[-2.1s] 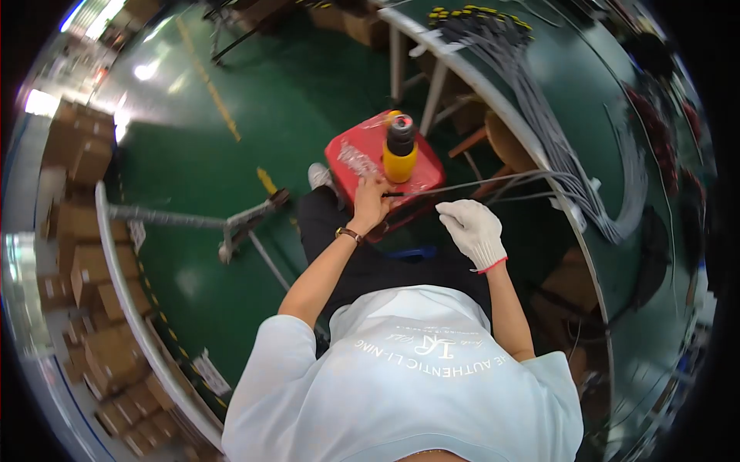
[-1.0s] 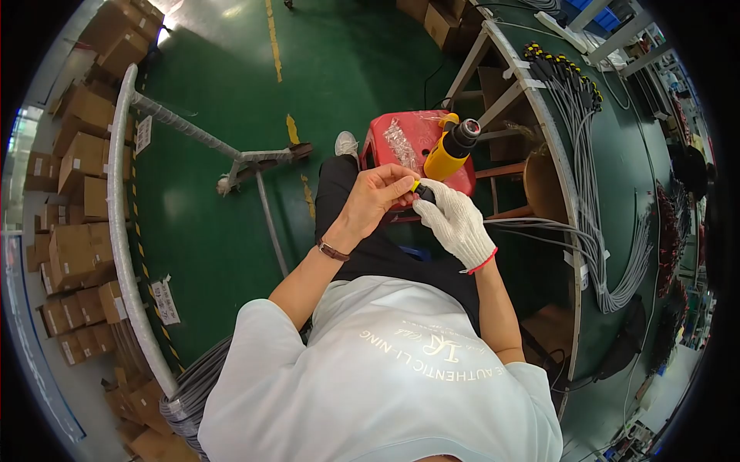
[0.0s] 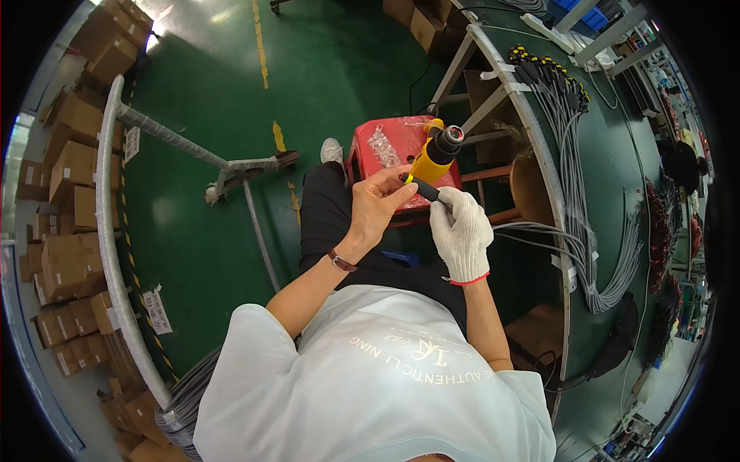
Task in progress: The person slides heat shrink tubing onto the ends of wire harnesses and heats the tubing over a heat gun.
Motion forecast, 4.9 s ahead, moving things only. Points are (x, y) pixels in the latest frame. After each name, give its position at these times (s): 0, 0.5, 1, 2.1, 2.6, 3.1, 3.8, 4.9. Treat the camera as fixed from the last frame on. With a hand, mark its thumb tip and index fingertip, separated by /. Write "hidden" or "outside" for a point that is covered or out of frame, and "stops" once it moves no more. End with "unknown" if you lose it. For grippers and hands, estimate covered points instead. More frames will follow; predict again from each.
grey cable with black sleeve and yellow-ringed plug: (427, 189) (441, 178) (466, 138) (469, 130) (467, 126) (464, 136) (464, 137) (471, 132)
left hand: (413, 191)/(411, 168) (403, 190)/(403, 169) (339, 213)/(342, 203) unknown
right hand: (438, 205)/(442, 195) (456, 193)/(456, 187) (479, 147)/(469, 154) (478, 141)/(479, 134) (480, 139)/(481, 127) (476, 150)/(478, 139) (479, 145)/(476, 155) (482, 147)/(480, 146)

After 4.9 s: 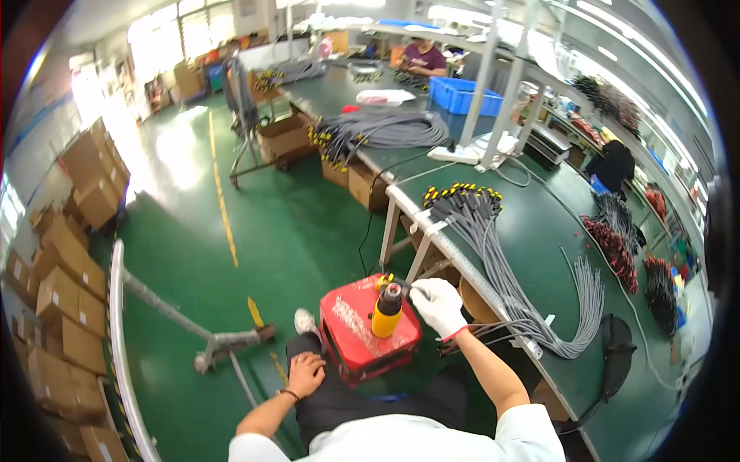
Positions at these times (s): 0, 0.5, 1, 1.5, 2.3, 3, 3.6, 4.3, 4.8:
grey cable with black sleeve and yellow-ringed plug: (404, 284) (403, 294) (393, 307) (399, 291) (403, 289) (396, 308) (398, 319) (407, 306) (406, 313)
left hand: (322, 370)/(323, 363) (332, 308)/(339, 315) (364, 298)/(366, 295) (364, 276)/(364, 272) (371, 272)/(374, 271) (361, 297)/(363, 298) (363, 306)/(365, 311) (372, 301)/(379, 290) (378, 316)/(385, 303)
right hand: (414, 292)/(414, 292) (414, 299)/(409, 310) (412, 317)/(415, 316) (420, 305)/(416, 300) (420, 304)/(418, 299) (419, 323)/(418, 316) (421, 332)/(420, 324) (430, 322)/(430, 313) (429, 323)/(429, 313)

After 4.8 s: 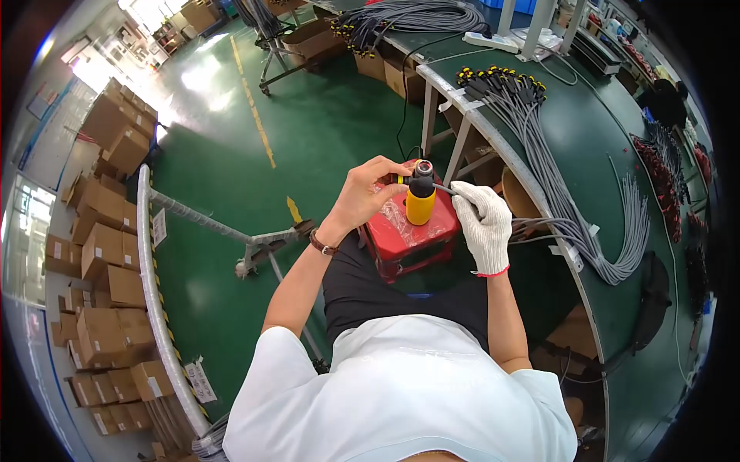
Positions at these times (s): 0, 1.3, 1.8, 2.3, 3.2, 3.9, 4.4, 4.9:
grey cable with black sleeve and yellow-ringed plug: (432, 186) (428, 159) (432, 159) (427, 165) (425, 164) (420, 162) (421, 157) (431, 162)
left hand: (401, 188)/(407, 173) (384, 143)/(391, 144) (379, 134)/(397, 143) (397, 147)/(398, 144) (395, 146)/(393, 144) (388, 148)/(388, 146) (389, 143)/(392, 144) (392, 140)/(404, 146)
right hand: (458, 200)/(458, 187) (452, 175)/(451, 170) (449, 171)/(450, 165) (445, 177)/(447, 170) (447, 179)/(446, 186) (445, 167)/(441, 173) (442, 165)/(440, 169) (450, 173)/(449, 177)

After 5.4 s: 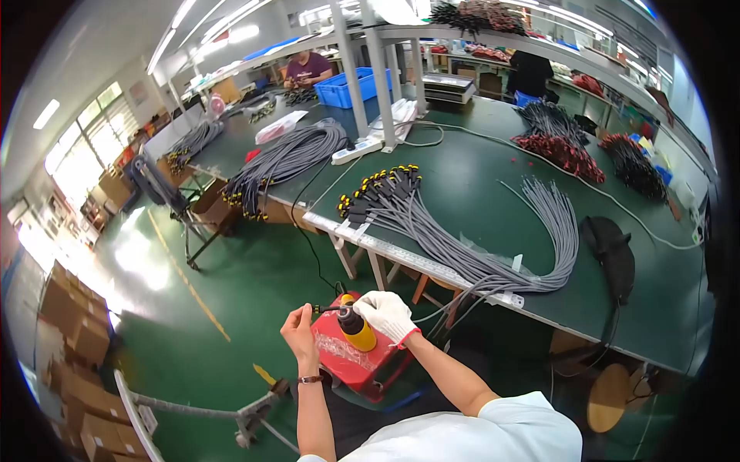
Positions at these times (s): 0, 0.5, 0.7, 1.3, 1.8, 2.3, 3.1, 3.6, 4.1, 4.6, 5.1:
grey cable with black sleeve and yellow-ringed plug: (339, 307) (342, 307) (341, 308) (337, 306) (340, 309) (343, 308) (339, 315) (347, 322) (341, 311) stops
left hand: (306, 306)/(309, 307) (308, 307)/(310, 308) (309, 307)/(310, 307) (297, 303)/(304, 300) (298, 307)/(306, 300) (303, 306)/(311, 299) (311, 312)/(314, 308) (322, 316)/(322, 320) (313, 306)/(314, 307) (308, 304)/(308, 300) (305, 310)/(312, 306)

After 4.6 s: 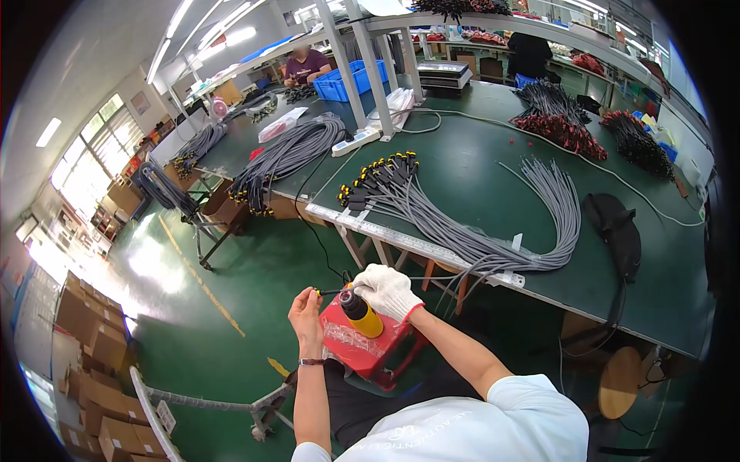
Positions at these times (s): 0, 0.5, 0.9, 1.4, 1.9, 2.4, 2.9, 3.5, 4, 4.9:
left hand: (311, 291)/(311, 287) (308, 296)/(315, 293) (305, 295)/(312, 289) (303, 297)/(309, 290) (308, 303)/(312, 296) (313, 304)/(317, 295) (318, 302)/(317, 295) (322, 297)/(323, 300) (320, 291)/(319, 288) (320, 294)/(323, 287)
right hand: (359, 291)/(360, 288) (365, 292)/(364, 288) (364, 292)/(361, 288) (356, 292)/(350, 286) (360, 293)/(351, 287) (365, 294)/(355, 287) (364, 299)/(363, 298) (362, 299)/(362, 302) (361, 291)/(359, 286) (367, 295)/(371, 301)

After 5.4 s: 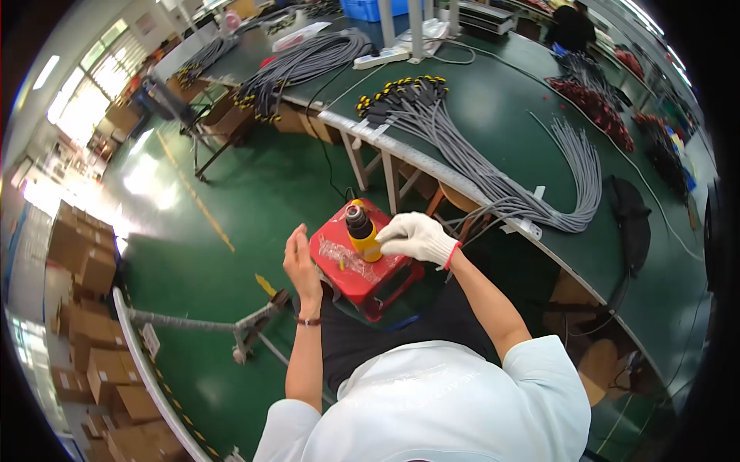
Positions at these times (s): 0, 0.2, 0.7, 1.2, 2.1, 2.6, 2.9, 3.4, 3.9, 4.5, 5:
grey cable with black sleeve and yellow-ringed plug: (365, 251) (418, 184) (442, 107) hidden hidden hidden hidden hidden hidden hidden hidden
grey cable with black sleeve and yellow-ringed plug: hidden hidden hidden (476, 73) (357, 259) (342, 251) (342, 257) (352, 257) (354, 261) (356, 258) (357, 231)
grey cable with black sleeve and yellow-ringed plug: hidden hidden hidden (493, 124) (347, 283) hidden hidden hidden hidden hidden (373, 286)
left hand: (299, 235)/(303, 225) (303, 246)/(308, 237) (332, 262)/(334, 255) (325, 266)/(328, 260) (320, 269)/(333, 266) (322, 249)/(327, 244) (320, 255)/(330, 250) (332, 253)/(340, 256) (352, 265)/(347, 255) (345, 263)/(338, 254) (340, 265)/(343, 270)
right hand: (390, 243)/(386, 235) (431, 189)/(433, 178) (441, 143)/(442, 138) (493, 79)/(485, 77) (360, 264)/(362, 257) (353, 257)/(343, 233) (346, 266)/(338, 248) (349, 267)/(348, 260) (360, 270)/(350, 253) (368, 259)/(367, 254) (372, 240)/(371, 239)

